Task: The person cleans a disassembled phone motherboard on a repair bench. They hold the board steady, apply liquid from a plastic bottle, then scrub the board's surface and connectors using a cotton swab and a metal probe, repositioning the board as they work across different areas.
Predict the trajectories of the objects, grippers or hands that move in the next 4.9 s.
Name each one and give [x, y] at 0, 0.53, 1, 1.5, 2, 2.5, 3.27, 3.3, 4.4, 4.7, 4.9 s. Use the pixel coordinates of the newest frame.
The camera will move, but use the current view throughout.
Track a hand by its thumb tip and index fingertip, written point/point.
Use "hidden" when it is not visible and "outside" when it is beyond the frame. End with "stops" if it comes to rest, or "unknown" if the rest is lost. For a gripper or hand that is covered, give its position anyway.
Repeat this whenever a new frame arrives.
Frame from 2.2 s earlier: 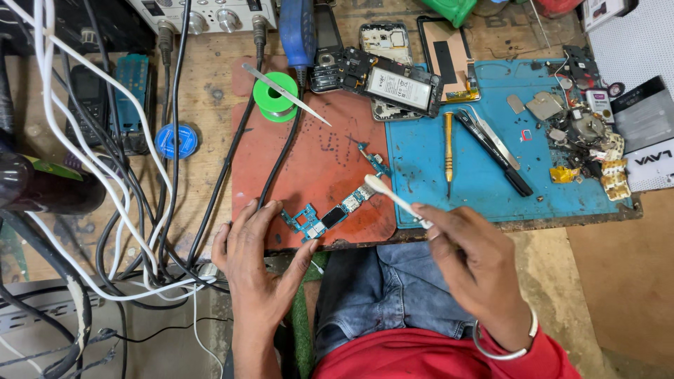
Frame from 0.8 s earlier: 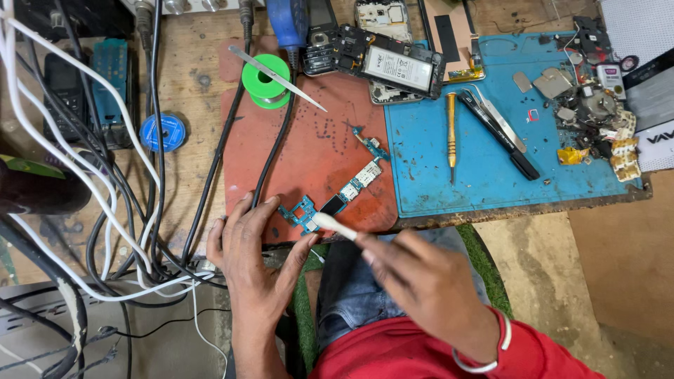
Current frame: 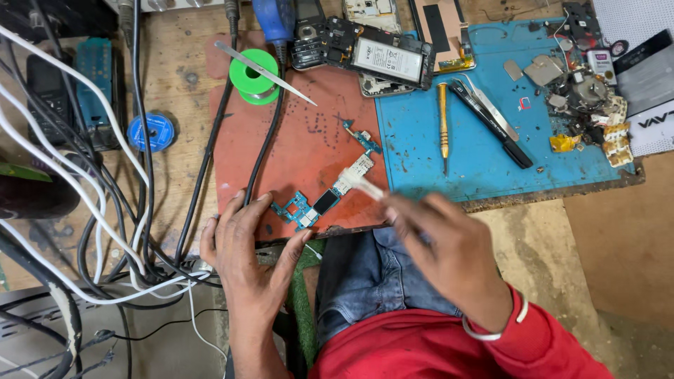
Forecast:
white toothbrush: [390, 200] [393, 194] [369, 223] [340, 232] [339, 220] [333, 224] [319, 223] [312, 218] [311, 213] [320, 223] [304, 215]
left hand: [309, 235]/[265, 199] [310, 235]/[265, 199] [313, 236]/[268, 198] [313, 231]/[271, 194] [313, 232]/[261, 189] [311, 233]/[266, 198] [310, 232]/[265, 194] [309, 231]/[264, 194] [308, 229]/[253, 185] stops
right hand: [391, 221]/[387, 199] [387, 227]/[380, 202] [386, 229]/[380, 206] [359, 246]/[350, 220] [353, 244]/[344, 222] [341, 245]/[329, 219] [325, 237]/[314, 216] [322, 234]/[312, 213] [318, 231]/[308, 208] [327, 239]/[318, 217] [314, 235]/[304, 210]

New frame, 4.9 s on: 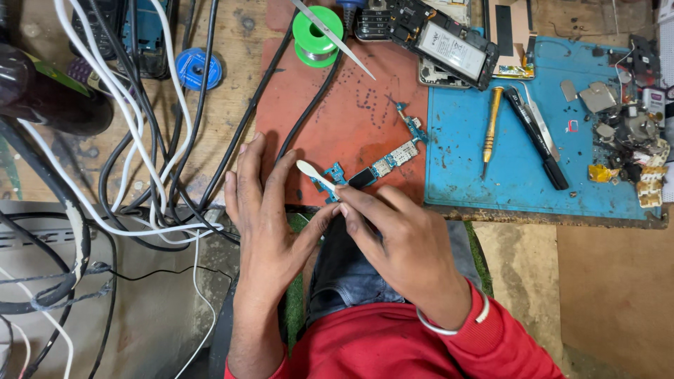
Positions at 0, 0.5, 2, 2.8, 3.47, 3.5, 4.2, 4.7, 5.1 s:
white toothbrush: [341, 194] [370, 205] [355, 214] [356, 213] [371, 207] [377, 201] [395, 183] [378, 140] [371, 188]
blue phone motherboard: [376, 171] [376, 171] [374, 170] [372, 169] [381, 149] [382, 148] [382, 144] [382, 146] [381, 155]
left hand: [335, 211]/[293, 152] [338, 211]/[304, 160] [334, 209]/[302, 161] [331, 210]/[300, 162] [337, 210]/[308, 159] [337, 211]/[308, 159] [344, 199]/[311, 161] stops
right hand: [347, 216]/[342, 189] [375, 228]/[373, 203] [366, 224]/[364, 201] [361, 232]/[359, 208] [379, 221]/[379, 197] [384, 218]/[384, 192] [393, 204]/[392, 186] [388, 160]/[394, 139] [377, 202]/[380, 181]

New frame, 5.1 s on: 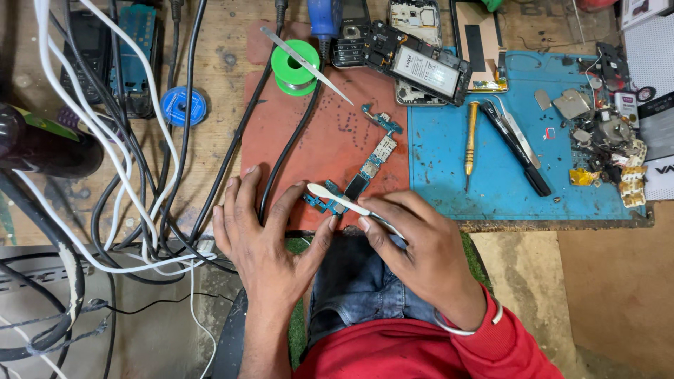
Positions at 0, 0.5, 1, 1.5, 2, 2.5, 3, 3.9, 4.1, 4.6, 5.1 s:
white toothbrush: [358, 208] [377, 201] [364, 210] [363, 220] [368, 216] [401, 194] [403, 193] [399, 192] [426, 169] [408, 183] [422, 180]
right hand: [365, 222]/[366, 201] [377, 220]/[378, 200] [366, 232]/[366, 211] [371, 231]/[371, 211] [377, 226]/[376, 204] [398, 214]/[399, 194] [402, 212]/[404, 192] [404, 205]/[404, 187] [431, 184]/[434, 168] [418, 192]/[418, 173] [423, 191]/[420, 170]

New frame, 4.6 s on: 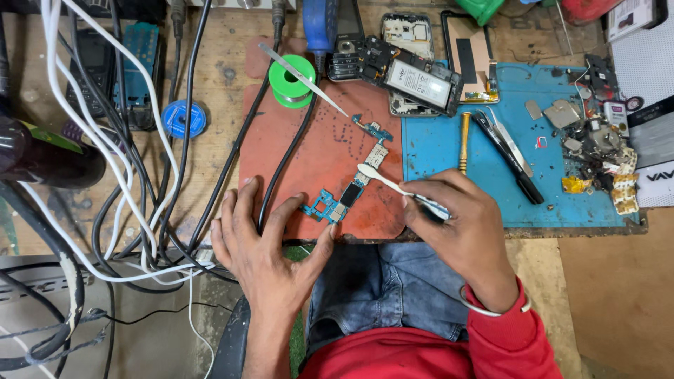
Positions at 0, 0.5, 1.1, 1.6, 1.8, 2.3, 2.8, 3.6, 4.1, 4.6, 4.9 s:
white toothbrush: [404, 193] [419, 190] [423, 151] [397, 139] stops
flat metal probe: [303, 80] [303, 80] [303, 80] [301, 78] [301, 84] [426, 213] [410, 228] [403, 236] [390, 237] [396, 230] [391, 232]
right hand: [415, 202]/[415, 183] [420, 201]/[417, 180] [427, 165]/[432, 148] [323, 107]/[325, 95] [331, 107]/[330, 99] [385, 200]/[389, 188] [385, 208]/[388, 196] [394, 221]/[399, 197] [376, 228]/[375, 199] [379, 223]/[380, 196] [374, 220]/[377, 191]

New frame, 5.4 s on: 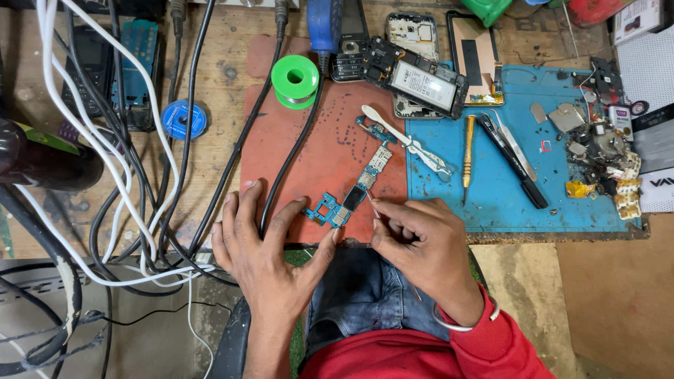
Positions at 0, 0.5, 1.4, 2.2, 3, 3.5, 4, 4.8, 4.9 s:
left hand: [336, 237]/[302, 203] [335, 238]/[302, 204] [336, 240]/[301, 205] [336, 243]/[304, 207] [336, 238]/[303, 204] [329, 228]/[292, 191] [357, 232]/[353, 191] [352, 235]/[357, 193] [351, 236]/[357, 194]

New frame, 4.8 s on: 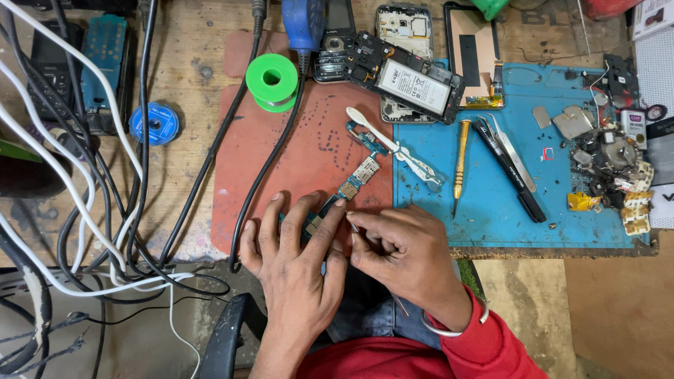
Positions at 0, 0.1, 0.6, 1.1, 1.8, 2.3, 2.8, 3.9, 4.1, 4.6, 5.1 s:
flat metal probe: [375, 261] [376, 260] [376, 257] [376, 260] [374, 262] [373, 260] [378, 259] [378, 255] [376, 256] [379, 266] [387, 243]
right hand: [352, 248]/[352, 215] [353, 246]/[352, 215] [356, 237]/[357, 211] [357, 235]/[354, 210] [356, 240]/[353, 217] [352, 244]/[351, 222] [358, 240]/[357, 211] [358, 241]/[364, 219] [357, 242]/[362, 219] [361, 244]/[358, 219] [381, 244]/[385, 223]

